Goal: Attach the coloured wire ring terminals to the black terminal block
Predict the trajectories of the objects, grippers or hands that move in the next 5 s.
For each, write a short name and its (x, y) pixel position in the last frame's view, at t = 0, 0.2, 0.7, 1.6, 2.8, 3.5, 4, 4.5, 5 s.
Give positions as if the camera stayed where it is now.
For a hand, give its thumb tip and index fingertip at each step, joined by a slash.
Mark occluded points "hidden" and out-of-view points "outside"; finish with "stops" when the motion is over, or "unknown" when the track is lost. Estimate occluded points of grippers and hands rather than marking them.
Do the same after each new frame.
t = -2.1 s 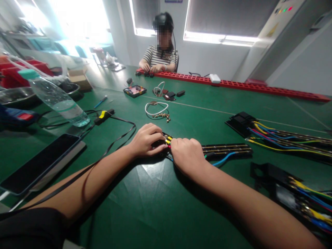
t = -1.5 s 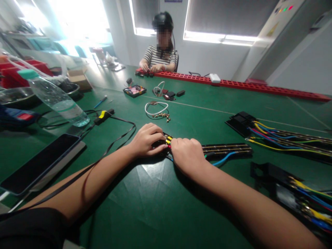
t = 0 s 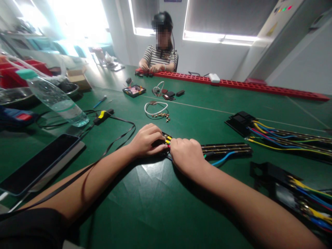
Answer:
left hand: (167, 147)/(164, 140) (166, 147)/(165, 140) (166, 146)/(165, 140) (161, 140)/(165, 139) (155, 116)/(158, 115) (152, 122)/(161, 116) (152, 123)/(163, 120) (152, 125)/(163, 116) (154, 126)/(163, 119)
right hand: (175, 145)/(175, 148) (173, 145)/(175, 148) (172, 146)/(174, 148) (159, 166)/(163, 169) (156, 177)/(159, 178) (154, 177)/(156, 177) stops

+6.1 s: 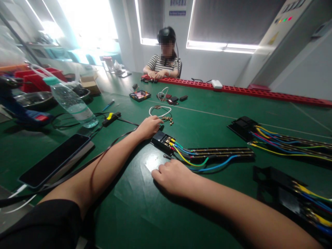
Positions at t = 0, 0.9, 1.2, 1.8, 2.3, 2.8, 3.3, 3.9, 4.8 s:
left hand: (158, 125)/(163, 124) (156, 131)/(157, 131) (154, 130)/(155, 131) (155, 126)/(156, 126) (156, 127)/(156, 127) (153, 122)/(154, 124) (157, 126)/(157, 128) (152, 128)/(157, 126) (159, 128)/(156, 126)
right hand: (159, 176)/(159, 177) (158, 177)/(159, 177) (158, 177)/(159, 177) (158, 176)/(159, 176) (158, 176)/(160, 176) (158, 176)/(159, 176) (158, 176)/(159, 176) (162, 172)/(164, 175) (176, 168)/(173, 171)

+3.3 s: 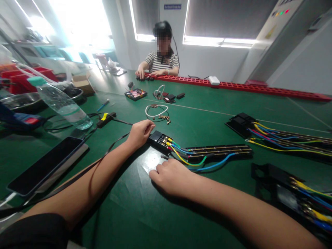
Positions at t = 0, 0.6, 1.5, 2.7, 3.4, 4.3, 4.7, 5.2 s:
blue wire with ring terminal: (212, 167) (212, 167) (212, 167) (215, 167) (216, 161) stops
left hand: (154, 126)/(153, 127) (149, 128)/(154, 126) (156, 127)/(153, 126) (154, 125)/(152, 126) (153, 124)/(153, 122) (163, 134)/(163, 131) (162, 133)/(162, 130) (160, 132)/(164, 128)
right hand: (156, 177)/(157, 177) (159, 173)/(161, 175) (174, 168)/(171, 171) (174, 154)/(175, 157) (178, 143)/(178, 148) stops

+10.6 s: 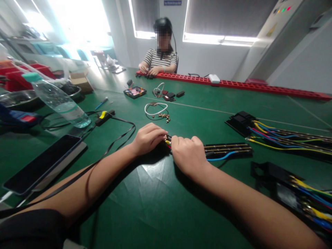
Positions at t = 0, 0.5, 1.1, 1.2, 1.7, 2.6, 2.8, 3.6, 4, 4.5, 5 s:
left hand: (165, 137)/(167, 134) (166, 138)/(168, 134) (167, 139)/(169, 135) (167, 139)/(170, 135) (166, 138)/(170, 135) (163, 137)/(165, 136) (162, 136)/(165, 136) (161, 144)/(162, 140) (158, 141)/(160, 141) stops
right hand: (177, 141)/(177, 146) (176, 142)/(176, 146) (177, 142)/(177, 146) (177, 141)/(177, 146) (177, 142)/(176, 145) (174, 144)/(175, 145) (174, 143)/(174, 145) (172, 143)/(174, 145) stops

